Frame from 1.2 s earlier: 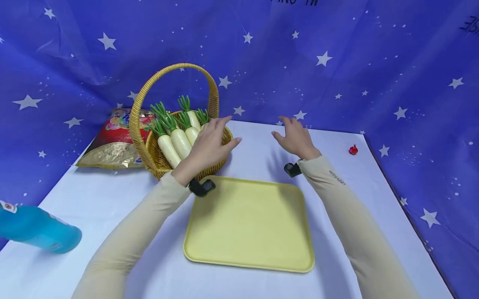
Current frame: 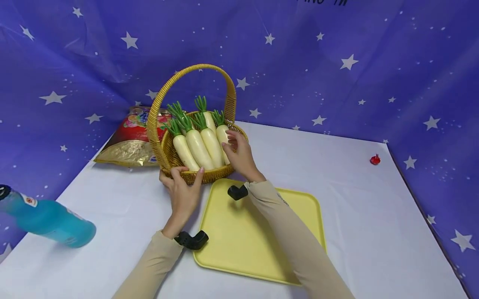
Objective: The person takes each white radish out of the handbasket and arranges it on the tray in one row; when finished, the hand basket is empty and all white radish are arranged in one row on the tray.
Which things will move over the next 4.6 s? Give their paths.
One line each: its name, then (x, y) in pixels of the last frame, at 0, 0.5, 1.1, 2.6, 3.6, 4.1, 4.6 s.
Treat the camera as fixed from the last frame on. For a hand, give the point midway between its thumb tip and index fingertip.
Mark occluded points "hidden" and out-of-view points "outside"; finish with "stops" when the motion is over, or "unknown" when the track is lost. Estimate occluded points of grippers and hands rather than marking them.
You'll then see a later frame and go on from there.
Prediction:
white radish with green leaves: (223, 138) (221, 142) (222, 142) (242, 165) (221, 227) (216, 227) (222, 228)
right hand: (222, 136) (221, 132) (218, 137) (241, 153) (217, 211) (218, 213) (224, 190)

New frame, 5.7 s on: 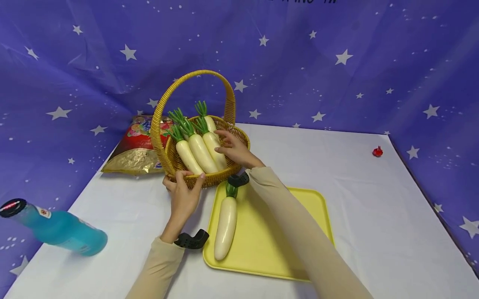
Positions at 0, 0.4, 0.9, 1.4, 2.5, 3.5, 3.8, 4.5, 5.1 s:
white radish with green leaves: (214, 149) (214, 150) (214, 149) (214, 149) (252, 169) (235, 228) stops
right hand: (213, 140) (210, 147) (209, 148) (209, 148) (256, 157) (245, 224) (245, 219) (228, 155) (208, 140)

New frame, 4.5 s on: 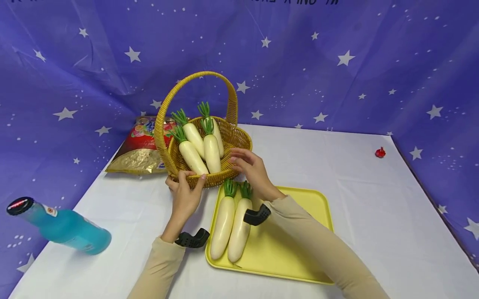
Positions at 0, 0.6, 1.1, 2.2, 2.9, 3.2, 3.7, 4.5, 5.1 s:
white radish with green leaves: (212, 154) (212, 154) (211, 154) (210, 151) (251, 156) (266, 203) (264, 236) (260, 233) (260, 233)
right hand: (230, 155) (210, 140) (205, 148) (208, 140) (254, 145) (267, 190) (265, 224) (265, 220) (252, 186)

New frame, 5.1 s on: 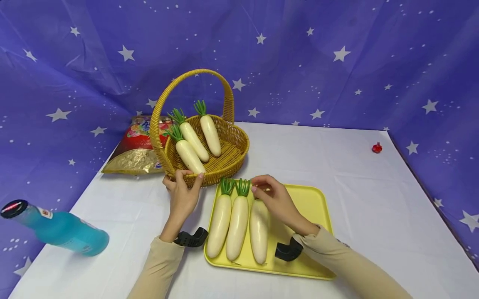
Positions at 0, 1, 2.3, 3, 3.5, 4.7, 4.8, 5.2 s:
white radish with green leaves: (210, 135) (211, 135) (222, 134) (287, 203) (283, 227) (279, 237) stops
right hand: (249, 184) (203, 132) (223, 128) (286, 198) (281, 224) (255, 191) (242, 177) (200, 143)

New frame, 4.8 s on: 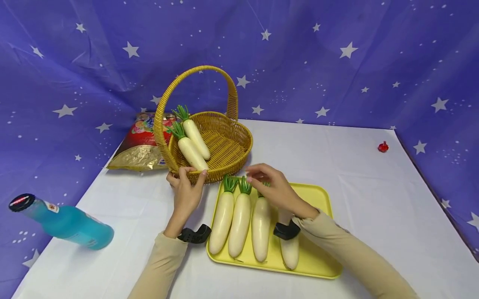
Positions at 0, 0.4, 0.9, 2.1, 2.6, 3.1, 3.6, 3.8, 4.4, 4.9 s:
white radish with green leaves: (192, 154) (192, 154) (190, 153) (190, 152) (195, 142) (244, 127) (299, 205) (302, 224) (300, 235) (300, 243)
right hand: (245, 175) (203, 140) (191, 149) (189, 152) (199, 135) (253, 121) (304, 196) (306, 216) (302, 222) (272, 192)

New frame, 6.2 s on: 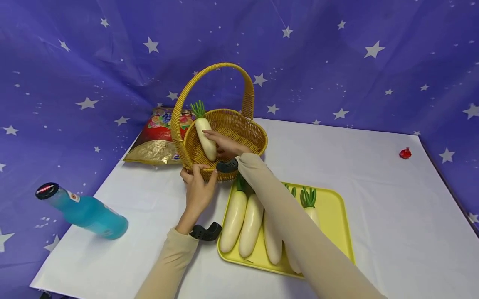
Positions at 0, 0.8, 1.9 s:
white radish with green leaves: (206, 139) (203, 142) (270, 145)
right hand: (203, 132) (201, 142) (268, 138)

